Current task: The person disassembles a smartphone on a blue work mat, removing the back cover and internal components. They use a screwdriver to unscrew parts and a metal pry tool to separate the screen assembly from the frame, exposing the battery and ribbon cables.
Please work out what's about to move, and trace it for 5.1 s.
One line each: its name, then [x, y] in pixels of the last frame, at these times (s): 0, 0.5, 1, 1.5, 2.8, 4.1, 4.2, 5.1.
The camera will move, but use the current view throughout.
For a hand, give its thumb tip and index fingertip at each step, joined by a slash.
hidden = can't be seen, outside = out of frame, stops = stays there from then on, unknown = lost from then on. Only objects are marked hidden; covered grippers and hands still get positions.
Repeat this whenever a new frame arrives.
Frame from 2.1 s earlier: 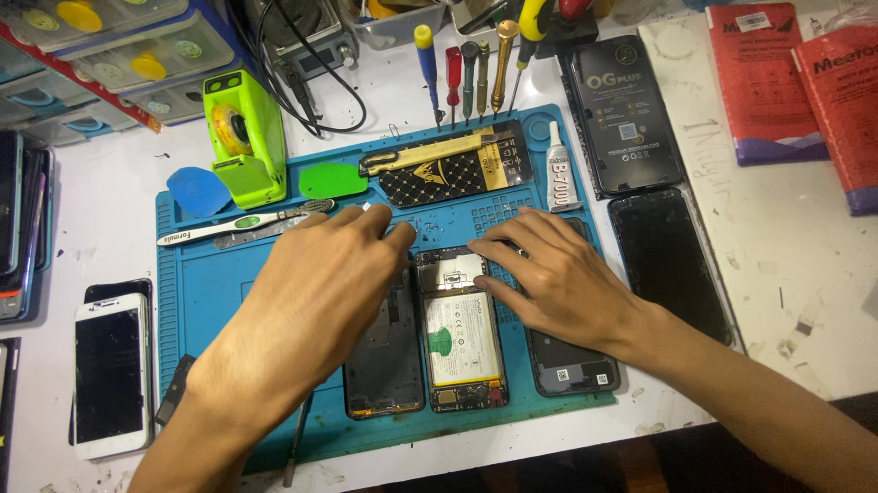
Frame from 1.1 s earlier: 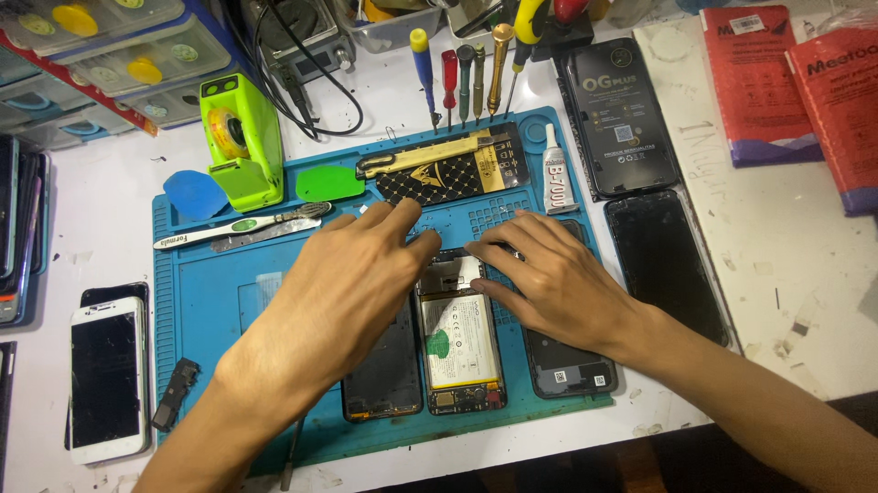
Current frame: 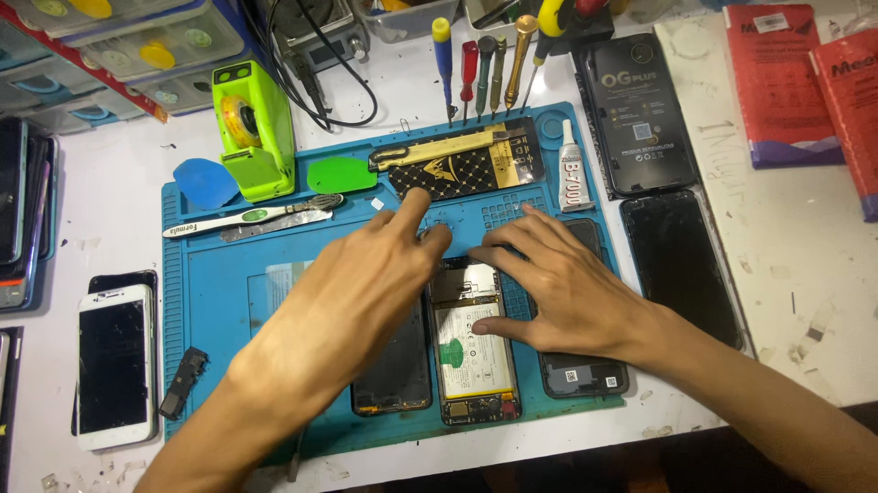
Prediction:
left hand: [367, 275]/[424, 259] [394, 265]/[419, 245] [372, 267]/[429, 264] [366, 275]/[414, 262] [394, 290]/[446, 274] [422, 277]/[445, 271] [421, 274]/[443, 265] [406, 277]/[440, 269]
right hand: [475, 334]/[469, 255] [478, 308]/[468, 253] [483, 303]/[475, 257] [483, 303]/[472, 254] [493, 291]/[489, 269] [493, 296]/[491, 258] stops

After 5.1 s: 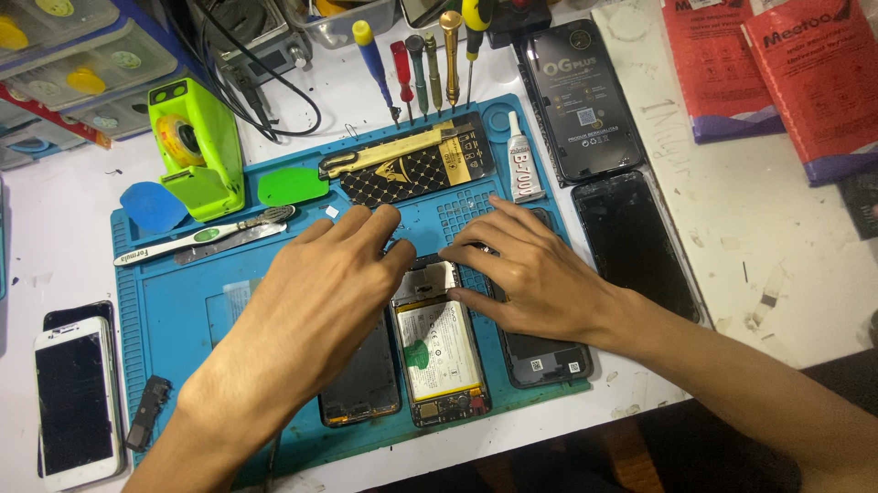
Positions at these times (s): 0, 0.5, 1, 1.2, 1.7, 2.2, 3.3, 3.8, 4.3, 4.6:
small precision screwdriver: [388, 246] [389, 246] [396, 249] [395, 247] [400, 247] hidden [411, 239] [400, 240] [389, 242] hidden
left hand: [356, 283]/[389, 272] [357, 289]/[389, 273] [364, 286]/[391, 273] [371, 281]/[396, 270] [382, 276]/[398, 266] [400, 253]/[402, 262] [365, 278]/[410, 243] [337, 281]/[397, 240] [344, 289]/[397, 248] [360, 263]/[377, 238]

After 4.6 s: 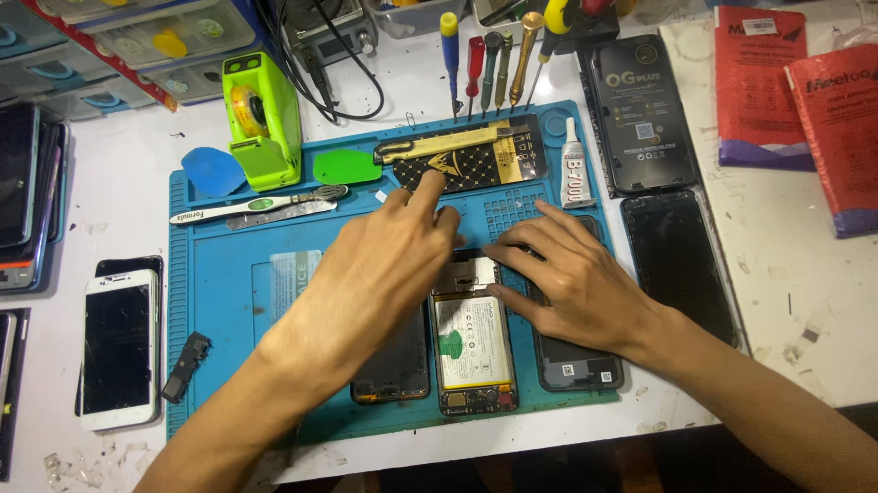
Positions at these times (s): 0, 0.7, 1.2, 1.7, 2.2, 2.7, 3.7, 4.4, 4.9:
left hand: [415, 246]/[435, 224] [407, 276]/[455, 262] [424, 276]/[460, 265] [451, 277]/[478, 265] [463, 279]/[477, 277] [524, 278]/[518, 287] [511, 284]/[538, 273] [484, 259]/[501, 253] [476, 293]/[522, 264]
right hand: [488, 291]/[488, 253] [500, 275]/[508, 271] [501, 303]/[494, 247] [505, 314]/[497, 247] [507, 314]/[495, 247] [522, 305]/[502, 252] [528, 304]/[512, 265] [507, 309]/[509, 254] [515, 298]/[509, 253]

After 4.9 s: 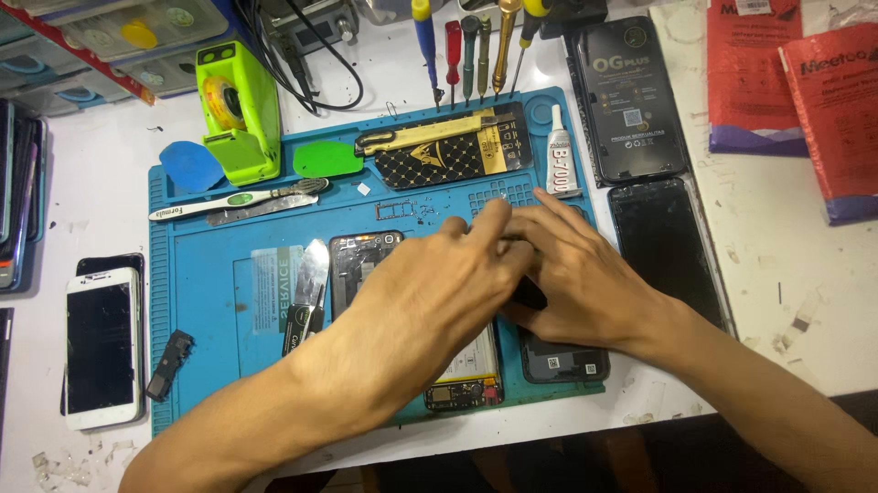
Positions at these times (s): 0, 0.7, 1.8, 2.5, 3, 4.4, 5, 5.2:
left hand: [456, 288]/[501, 257] [445, 261]/[464, 257] [448, 265]/[465, 267] [466, 261]/[482, 253] [439, 294]/[485, 252] [456, 235]/[470, 228] [457, 234]/[468, 227] [466, 234]/[475, 228]
right hand: [497, 292]/[489, 246] [506, 279]/[499, 257] [498, 284]/[502, 261] [499, 280]/[502, 258] [499, 279]/[499, 270] stops

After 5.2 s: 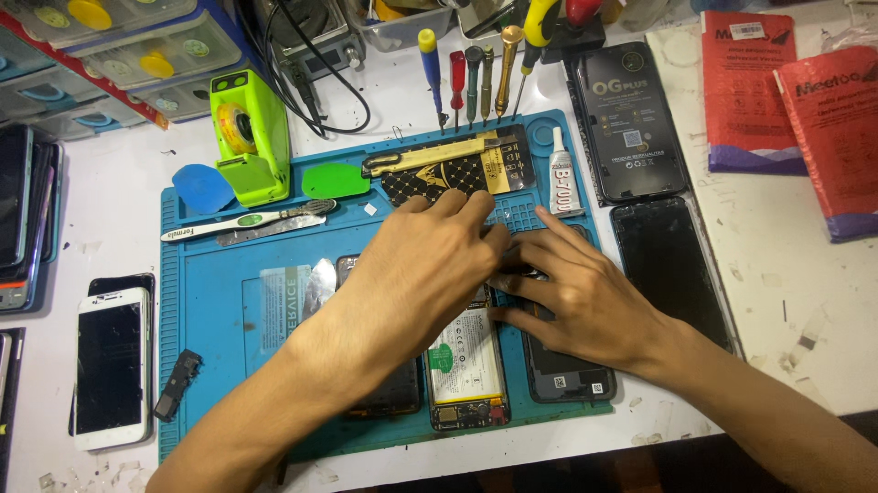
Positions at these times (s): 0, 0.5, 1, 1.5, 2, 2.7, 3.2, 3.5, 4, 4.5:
left hand: [470, 256]/[479, 250] [484, 274]/[503, 254] [511, 235]/[487, 245] [497, 238]/[489, 245] [478, 251]/[487, 227] [485, 225]/[475, 242] [480, 239]/[476, 250] [467, 229]/[471, 244] [457, 259]/[490, 234] [442, 255]/[465, 245]

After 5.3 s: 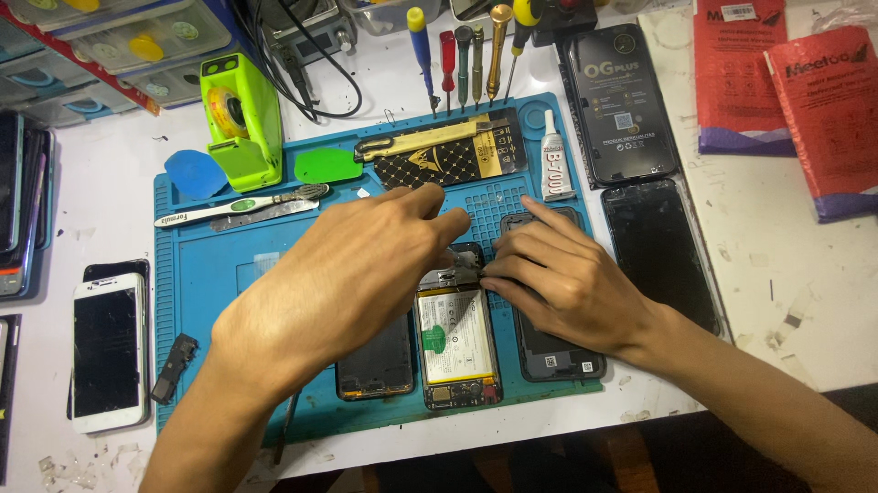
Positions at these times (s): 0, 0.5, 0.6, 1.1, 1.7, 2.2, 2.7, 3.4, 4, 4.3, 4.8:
left hand: [398, 251]/[424, 254] [383, 243]/[416, 240] [380, 229]/[410, 229] [390, 227]/[412, 227] [416, 241]/[434, 236] [421, 232]/[432, 238] [424, 219]/[434, 226] [411, 225]/[421, 225] [404, 232]/[423, 227] [383, 249]/[436, 212] [384, 228]/[407, 242]
right hand: [482, 279]/[491, 273] [476, 291]/[477, 255] [476, 292]/[473, 254] [477, 289]/[474, 255] [477, 289]/[480, 257] [477, 288]/[475, 256] [475, 291]/[476, 255] [476, 284]/[465, 253] stops

